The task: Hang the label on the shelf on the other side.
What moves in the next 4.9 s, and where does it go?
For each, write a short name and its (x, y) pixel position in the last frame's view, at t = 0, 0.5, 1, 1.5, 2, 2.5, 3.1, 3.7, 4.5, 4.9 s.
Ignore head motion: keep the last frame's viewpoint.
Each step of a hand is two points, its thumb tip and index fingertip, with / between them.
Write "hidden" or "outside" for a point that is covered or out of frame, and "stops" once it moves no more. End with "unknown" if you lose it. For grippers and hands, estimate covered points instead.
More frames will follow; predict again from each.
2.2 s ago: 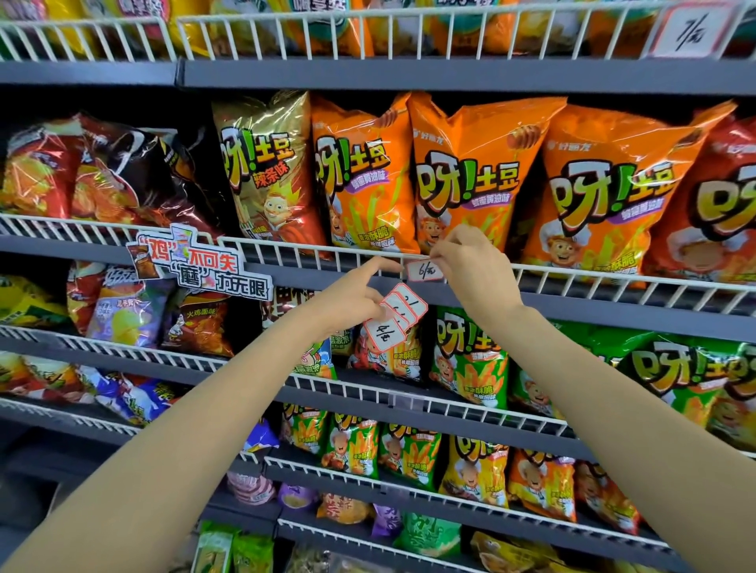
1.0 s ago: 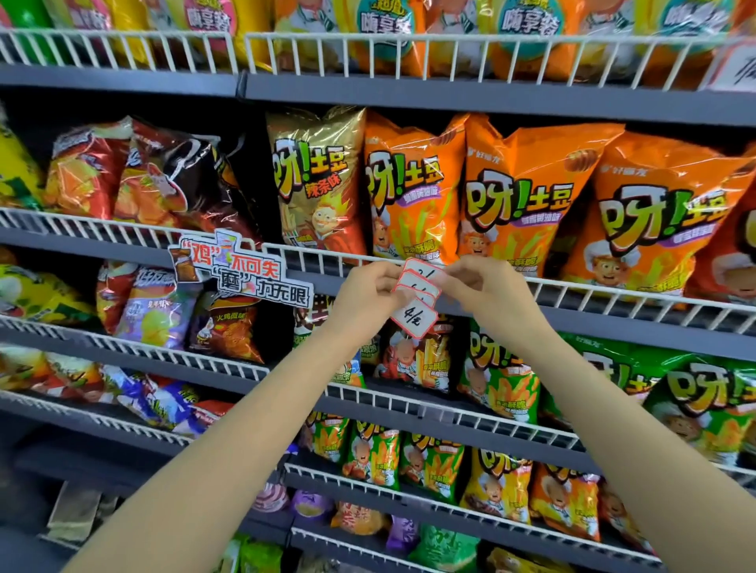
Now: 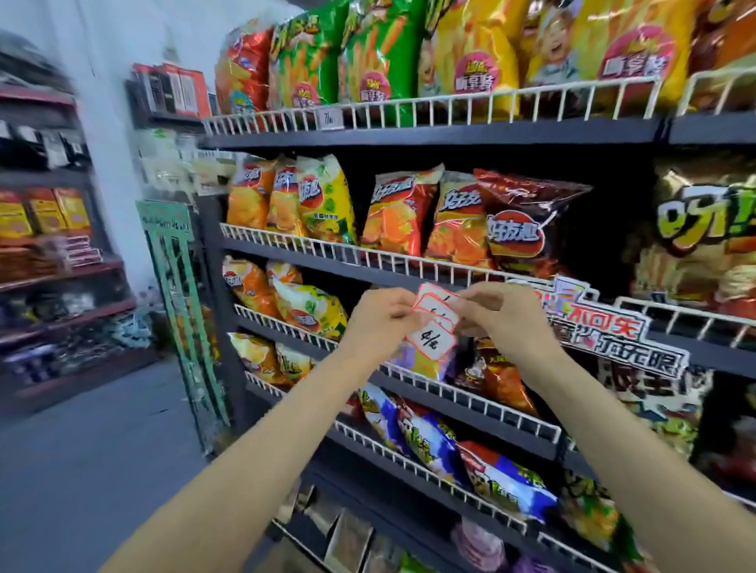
red-bordered price label marked 8: (438, 300) (366, 270) (361, 249) (352, 244) (353, 254) stops
red-bordered price label marked 6: (435, 317) (347, 288) (350, 267) (337, 271) (328, 275) (329, 276) (330, 273) (319, 253) (321, 337) (326, 350)
red-bordered price label marked 4: (431, 339) (340, 306) (342, 282) (328, 284) (318, 287) (318, 287) (320, 284) (315, 270) (311, 354) (317, 369)
left hand: (424, 316)/(421, 312) (340, 286)/(338, 271) (341, 269)/(331, 249) (327, 271)/(335, 251) (321, 273)/(333, 252) (320, 274)/(333, 252) (321, 272)/(334, 250) (316, 254)/(320, 248) (316, 339)/(322, 335) (321, 355)/(326, 347)
right hand: (451, 301)/(448, 308) (372, 263)/(369, 265) (364, 244)/(361, 238) (353, 234)/(352, 231) (359, 248)/(355, 242) (357, 258)/(357, 256) (370, 274)/(357, 262) (325, 252)/(321, 254) (322, 334)/(323, 337) (326, 352)/(327, 347)

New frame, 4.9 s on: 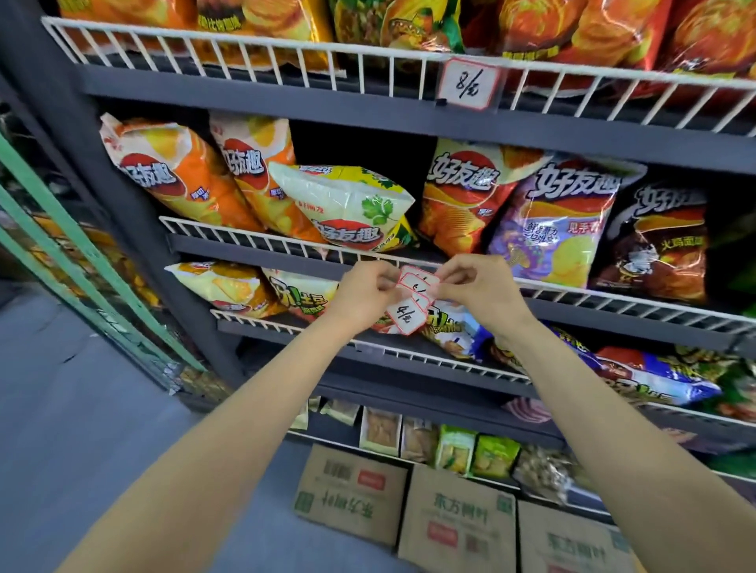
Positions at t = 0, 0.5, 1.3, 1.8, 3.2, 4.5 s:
red-bordered price label marked 6: (419, 284) (446, 262) (436, 261) (426, 263) (420, 273) (467, 282)
red-bordered price label marked 5: hidden (415, 299) (425, 302) (414, 312) (411, 309) (640, 299)
red-bordered price label marked 4: (406, 315) (403, 322) (409, 323) (398, 331) (397, 329) (618, 326)
left hand: (409, 293)/(400, 274) (401, 300)/(402, 276) (412, 308)/(406, 271) (399, 316)/(407, 272) (402, 313)/(407, 269) (628, 297)/(624, 283)
right hand: (429, 289)/(433, 283) (458, 268)/(462, 260) (453, 249)/(448, 247) (448, 260)/(440, 252) (462, 305)/(448, 289) (654, 301)/(653, 308)

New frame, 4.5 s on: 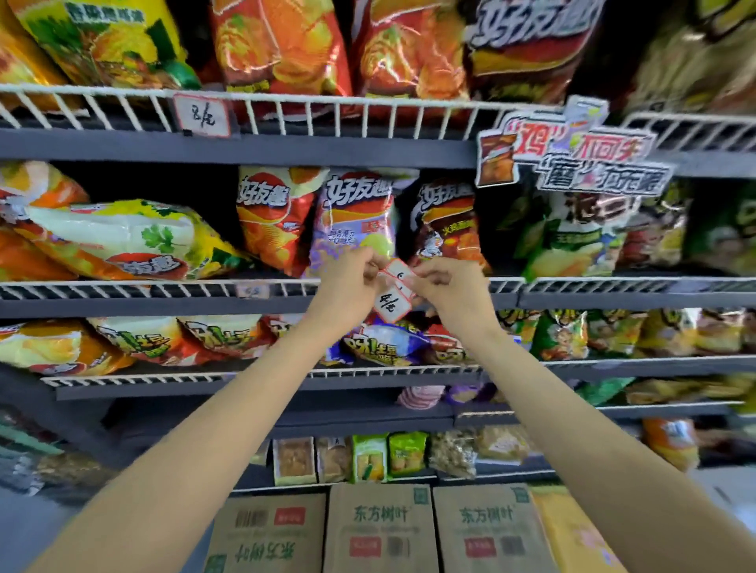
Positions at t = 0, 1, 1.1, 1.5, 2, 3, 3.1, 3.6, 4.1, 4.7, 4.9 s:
red-bordered price label marked 5: (399, 278) (750, 272) outside outside (751, 279) (716, 278) (710, 276) (690, 285) stops
red-bordered price label marked 4: (391, 304) (725, 292) (743, 299) (754, 321) (737, 314) (702, 328) (701, 334) (696, 333) (700, 336) (704, 327) (707, 324)
left hand: (391, 278)/(389, 267) (725, 265)/(712, 260) (743, 273)/(721, 268) outside/(712, 276) outside/(697, 287) (708, 316)/(678, 287) (705, 320)/(681, 288) (695, 319)/(675, 284) (705, 322)/(678, 287) (708, 313)/(680, 283) (719, 309)/(682, 282)
right hand: (406, 277)/(407, 283) outside outside outside outside (745, 270)/(737, 274) (739, 271)/(732, 273) (729, 281)/(714, 277) (730, 295)/(720, 286) (728, 282)/(702, 277) (732, 295)/(704, 280)

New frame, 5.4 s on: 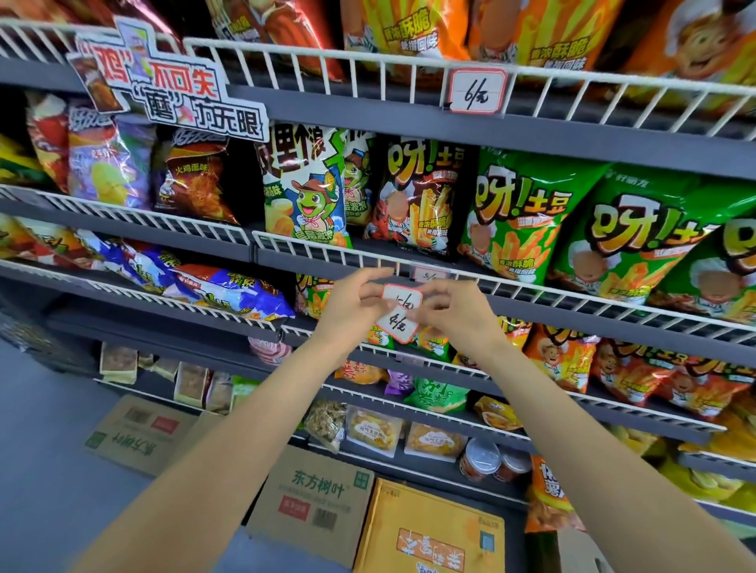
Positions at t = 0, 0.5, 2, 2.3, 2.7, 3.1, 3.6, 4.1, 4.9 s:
red-bordered price label marked 5: (403, 298) (268, 300) (72, 276) (81, 276) (75, 277) (77, 279) (78, 286) stops
red-bordered price label marked 4: (398, 324) (259, 327) (59, 301) (74, 302) (65, 310) (52, 315) (53, 313) (59, 311) (70, 307)
left hand: (394, 301)/(394, 269) (244, 312)/(250, 298) (44, 299)/(56, 286) (63, 296)/(73, 281) (56, 306)/(72, 283) (43, 307)/(65, 282) (42, 306)/(66, 282) (45, 306)/(69, 282) (61, 301)/(73, 277)
right hand: (406, 311)/(408, 299) (265, 315)/(270, 305) (78, 277)/(78, 285) (82, 276)/(86, 280) (70, 270)/(80, 271) (76, 275)/(78, 273) (81, 283)/(83, 283) (95, 295)/(87, 289) (101, 302)/(86, 278)

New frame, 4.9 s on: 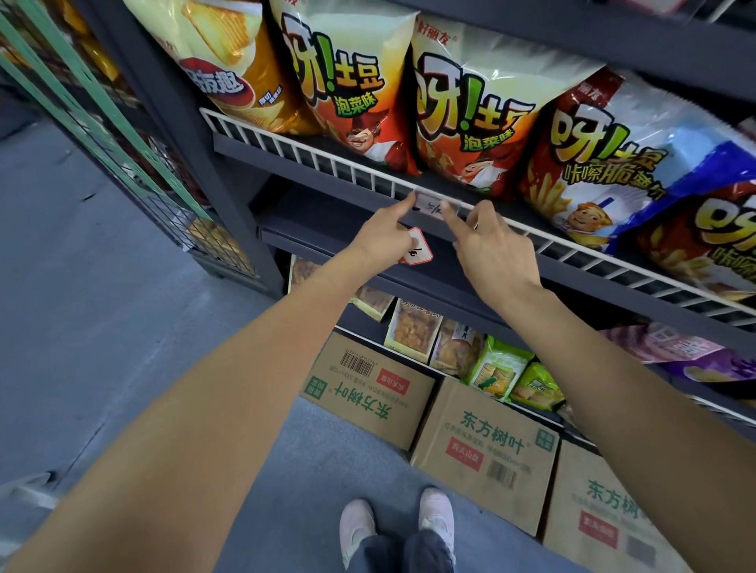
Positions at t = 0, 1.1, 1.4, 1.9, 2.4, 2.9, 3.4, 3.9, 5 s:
red-bordered price label marked 5: (432, 207) (495, 232) (495, 232) hidden hidden hidden hidden hidden hidden
red-bordered price label marked 4: (416, 248) outside outside outside outside outside outside outside outside
left hand: (410, 238)/(412, 190) outside outside outside outside outside outside outside outside
right hand: (474, 249)/(452, 198) outside outside outside outside outside outside outside outside

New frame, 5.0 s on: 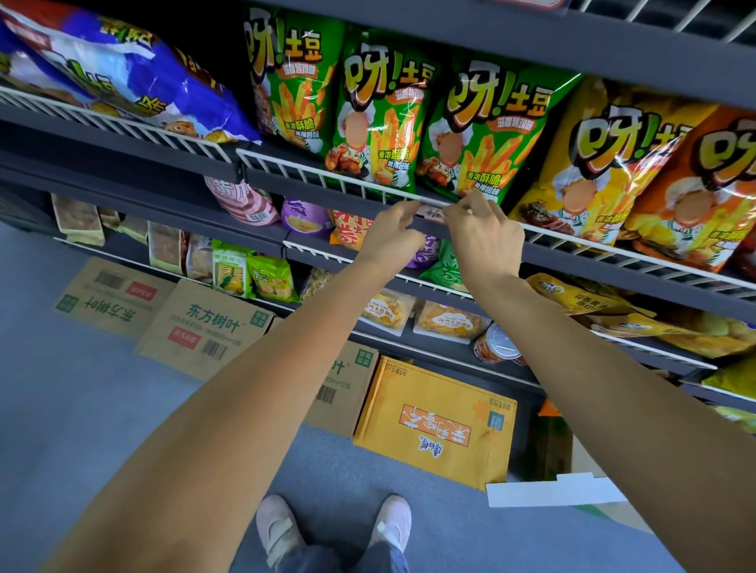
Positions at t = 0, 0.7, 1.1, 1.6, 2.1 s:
right hand: (475, 268)/(462, 246) (462, 212)/(454, 218) (470, 220)/(466, 223) (464, 210)/(470, 204) (471, 219)/(472, 216)

